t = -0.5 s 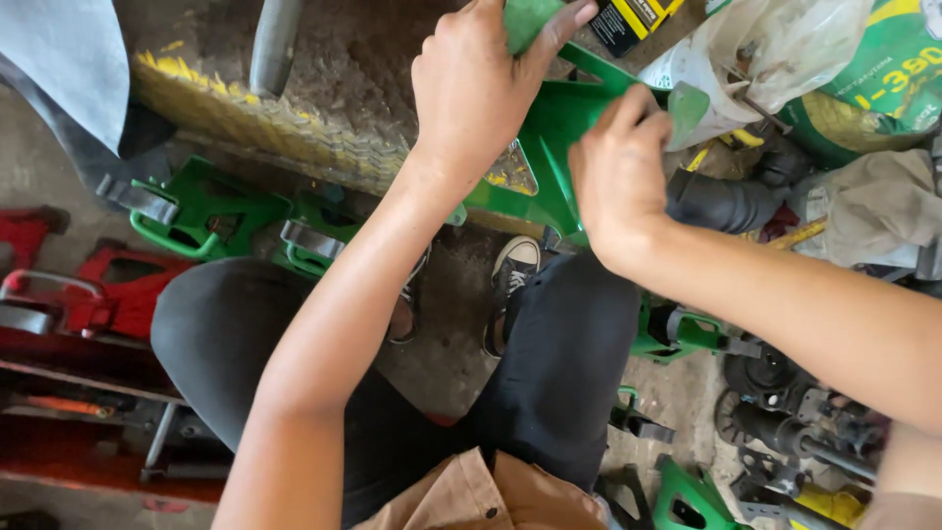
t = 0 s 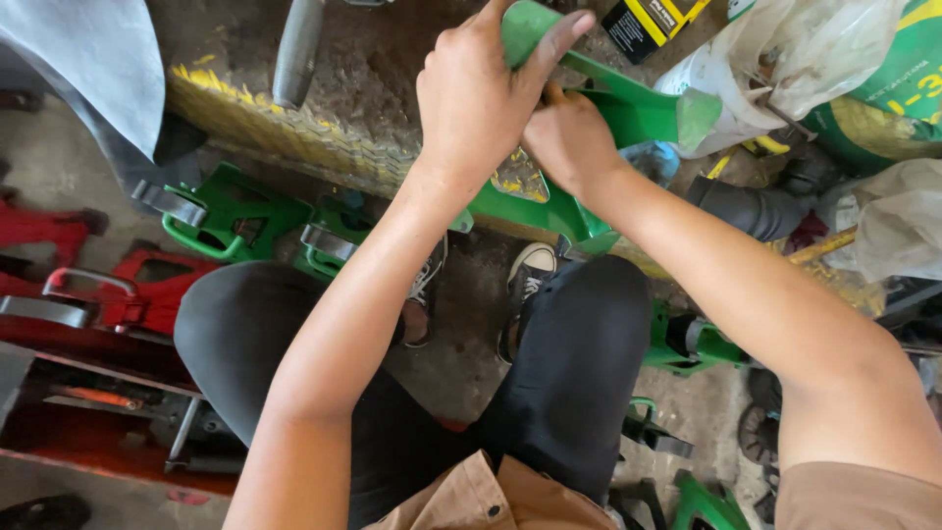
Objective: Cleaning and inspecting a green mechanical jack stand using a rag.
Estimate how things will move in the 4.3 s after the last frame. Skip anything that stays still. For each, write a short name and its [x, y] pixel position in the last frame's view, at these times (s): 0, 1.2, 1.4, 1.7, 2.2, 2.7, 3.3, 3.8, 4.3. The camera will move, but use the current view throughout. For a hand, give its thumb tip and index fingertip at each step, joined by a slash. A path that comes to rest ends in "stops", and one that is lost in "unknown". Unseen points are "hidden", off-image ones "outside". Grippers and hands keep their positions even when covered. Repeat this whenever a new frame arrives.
green metal jack stand: [577, 127] [581, 129] [574, 124] [567, 125] [563, 128] [558, 120] [552, 131] [542, 130] [553, 125]
dirty blue rag: hidden [493, 170] [525, 108] [510, 84] [517, 81] [517, 74] [592, 72] [586, 79] [607, 94]
left hand: [584, 29]/[527, 20] [565, 12]/[533, 12] [561, 9]/[537, 7] outside/[505, 54] outside/[499, 56] outside/[502, 49] outside/[511, 46] outside/[523, 28] [527, 0]/[520, 36]
right hand: [537, 132]/[537, 117] [472, 177]/[479, 152] [502, 125]/[508, 114] [518, 89]/[508, 83] [533, 81]/[521, 76] [529, 79]/[520, 73] [586, 86]/[583, 67] [578, 89]/[575, 77] [607, 86]/[606, 82]

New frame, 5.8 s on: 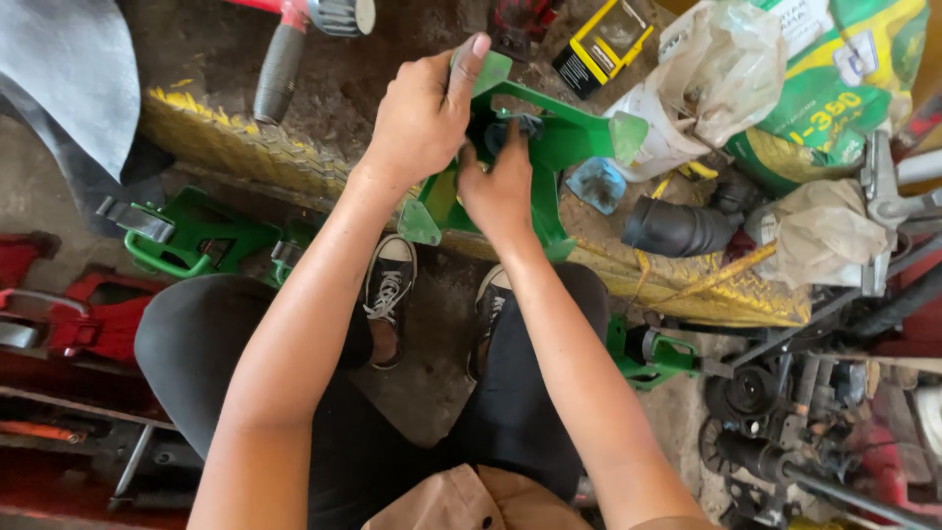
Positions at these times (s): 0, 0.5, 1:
dirty blue rag: [509, 131] [488, 127] [487, 138]
right hand: [468, 142]/[503, 113] [488, 163]/[499, 156] [513, 177]/[510, 166]

